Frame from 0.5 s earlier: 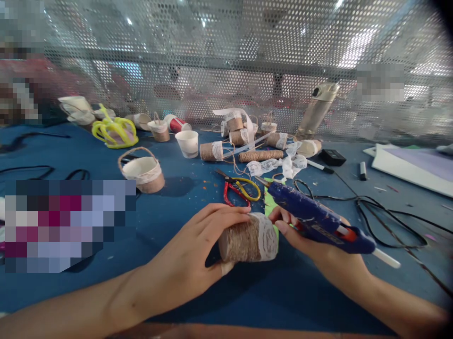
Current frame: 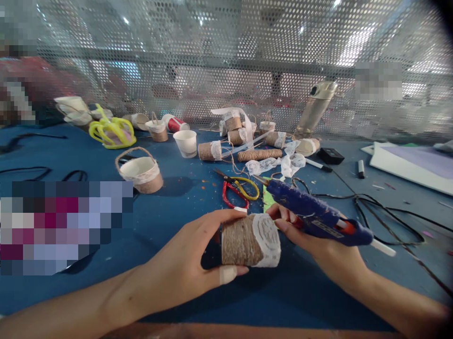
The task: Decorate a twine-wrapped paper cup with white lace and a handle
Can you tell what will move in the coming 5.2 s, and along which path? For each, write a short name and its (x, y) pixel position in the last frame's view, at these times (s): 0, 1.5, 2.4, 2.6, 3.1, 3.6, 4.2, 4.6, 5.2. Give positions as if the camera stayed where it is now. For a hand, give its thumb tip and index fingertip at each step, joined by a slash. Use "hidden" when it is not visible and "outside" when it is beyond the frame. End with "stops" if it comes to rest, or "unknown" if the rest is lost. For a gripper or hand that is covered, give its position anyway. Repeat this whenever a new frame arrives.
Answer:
twine-wrapped paper cup with white lace: (250, 241) (250, 248) (253, 247) (253, 245) (252, 248) (252, 249) (250, 253) stops
blue hot glue gun: (317, 216) (320, 217) (318, 214) (317, 212) (317, 212) (320, 219) (328, 243) (330, 242) (332, 252)
left hand: (241, 270)/(242, 216) (245, 253)/(248, 222) (248, 270)/(254, 228) (247, 274)/(251, 224) (246, 278)/(245, 225) (243, 272)/(242, 224) (239, 264)/(244, 221) stops
right hand: (274, 222)/(289, 225) (276, 224)/(282, 219) (275, 222)/(285, 219) (275, 218)/(283, 217) (276, 218)/(283, 219) (276, 227)/(281, 220) (282, 235)/(287, 231) (282, 234)/(290, 231) (283, 232)/(296, 234)

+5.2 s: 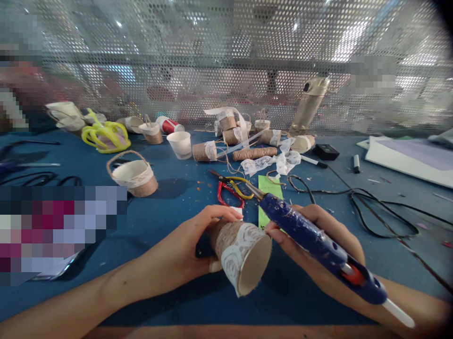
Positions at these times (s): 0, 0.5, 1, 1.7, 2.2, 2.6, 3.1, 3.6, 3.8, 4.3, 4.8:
twine-wrapped paper cup with white lace: (242, 255) (242, 251) (238, 243) (237, 241) (239, 242) (250, 263) (260, 260) (253, 256) (255, 253) (257, 248) (258, 247)
blue hot glue gun: (321, 249) (325, 250) (313, 239) (310, 239) (314, 240) (320, 258) (311, 259) (290, 274) (288, 260) (284, 231) (287, 230)
left hand: (232, 265)/(236, 222) (231, 263)/(233, 221) (227, 254)/(230, 217) (225, 249)/(228, 215) (225, 255)/(231, 217) (231, 277)/(246, 225) (231, 247)/(243, 245) (233, 243)/(243, 248) (231, 242)/(238, 246) (230, 240)/(240, 241) (231, 252)/(240, 236)
right hand: (273, 230)/(286, 232) (275, 235)/(285, 231) (273, 233)/(281, 229) (274, 234)/(281, 224) (274, 234)/(280, 228) (276, 245)/(289, 248) (271, 246)/(286, 247) (277, 249)/(277, 257) (265, 248)/(274, 247) (257, 235)/(261, 226) (258, 234)/(261, 224)

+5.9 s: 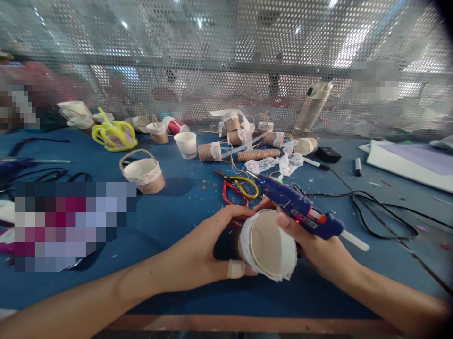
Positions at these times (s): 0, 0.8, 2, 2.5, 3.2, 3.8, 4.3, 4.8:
twine-wrapped paper cup with white lace: (265, 245) (256, 246) (248, 255) (251, 257) (246, 226) (242, 220) stops
blue hot glue gun: (297, 206) (320, 210) (327, 244) (331, 241) (320, 246) (307, 247) (305, 237) (305, 241)
left hand: (258, 276)/(258, 219) (253, 278)/(256, 220) (239, 279)/(250, 229) (244, 286)/(252, 230) (253, 254)/(238, 216) (256, 245)/(233, 209) (251, 238)/(239, 208) (252, 240)/(237, 209)
right hand: (273, 216)/(265, 207) (275, 221)/(285, 219) (286, 254)/(300, 245) (285, 247)/(299, 240) (270, 256)/(286, 238) (266, 238)/(287, 236) (270, 237)/(280, 229) (270, 239)/(286, 234)

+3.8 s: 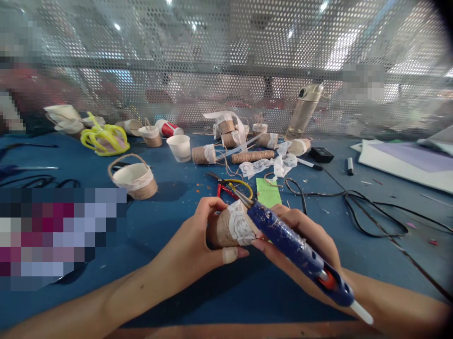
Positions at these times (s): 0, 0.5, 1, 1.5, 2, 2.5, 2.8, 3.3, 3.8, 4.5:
twine-wrapped paper cup with white lace: (234, 226) (235, 223) (236, 224) (236, 224) (236, 224) (237, 223) (237, 221) (234, 222) (234, 218) (234, 215)
blue hot glue gun: (299, 252) (297, 242) (296, 245) (296, 243) (296, 241) (302, 241) (301, 240) (295, 243) (296, 245) (290, 235)
left hand: (249, 251)/(226, 213) (243, 244)/(232, 213) (244, 246)/(230, 214) (245, 244)/(231, 212) (244, 245)/(230, 212) (241, 242)/(233, 211) (240, 239)/(232, 209) (242, 241)/(229, 209) (242, 232)/(228, 206) (236, 232)/(225, 204)
right hand: (259, 244)/(278, 242) (263, 242)/(272, 234) (263, 245)/(278, 240) (264, 244)/(273, 234) (264, 247)/(271, 235) (264, 249)/(273, 234) (266, 243)/(273, 232) (265, 247)/(278, 237) (267, 243)/(282, 238) (265, 242)/(277, 229)

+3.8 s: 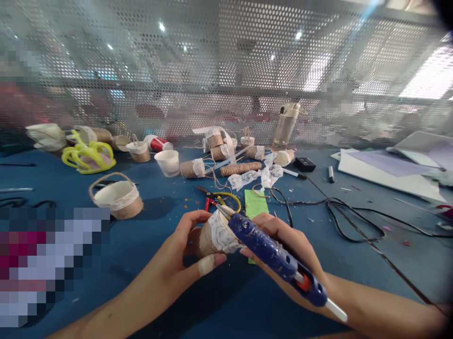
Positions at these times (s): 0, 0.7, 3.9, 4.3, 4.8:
twine-wrapped paper cup with white lace: (218, 234) (219, 232) (226, 238) (222, 239) (215, 250)
blue hot glue gun: (276, 258) (272, 249) (286, 240) (279, 249) (277, 230)
right hand: (250, 258)/(262, 252) (250, 257)/(259, 243) (251, 245)/(258, 241) (245, 254)/(252, 248) (244, 243)/(259, 239)

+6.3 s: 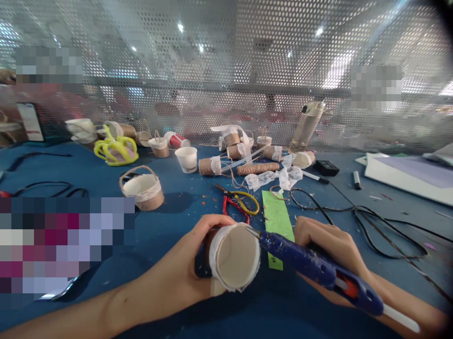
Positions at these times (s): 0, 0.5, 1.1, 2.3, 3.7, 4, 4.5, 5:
twine-wrapped paper cup with white lace: (233, 256) (229, 256) (226, 253) (227, 254) (235, 266) (237, 271) stops
blue hot glue gun: (317, 270) (321, 280) (330, 287) (330, 289) (337, 308) (337, 314) (337, 308) (336, 304)
left hand: (235, 289)/(234, 228) (229, 281)/(228, 229) (225, 268)/(230, 232) (223, 269)/(231, 236) (228, 291)/(243, 241) (231, 306)/(247, 237) (233, 308)/(245, 240) (231, 305)/(244, 239)
right hand: (297, 261)/(313, 261) (292, 257)/(315, 265) (297, 263)/(321, 272) (299, 262)/(317, 273) (297, 269)/(316, 283) (297, 274)/(320, 288) (298, 269)/(325, 285) (302, 273)/(328, 284)

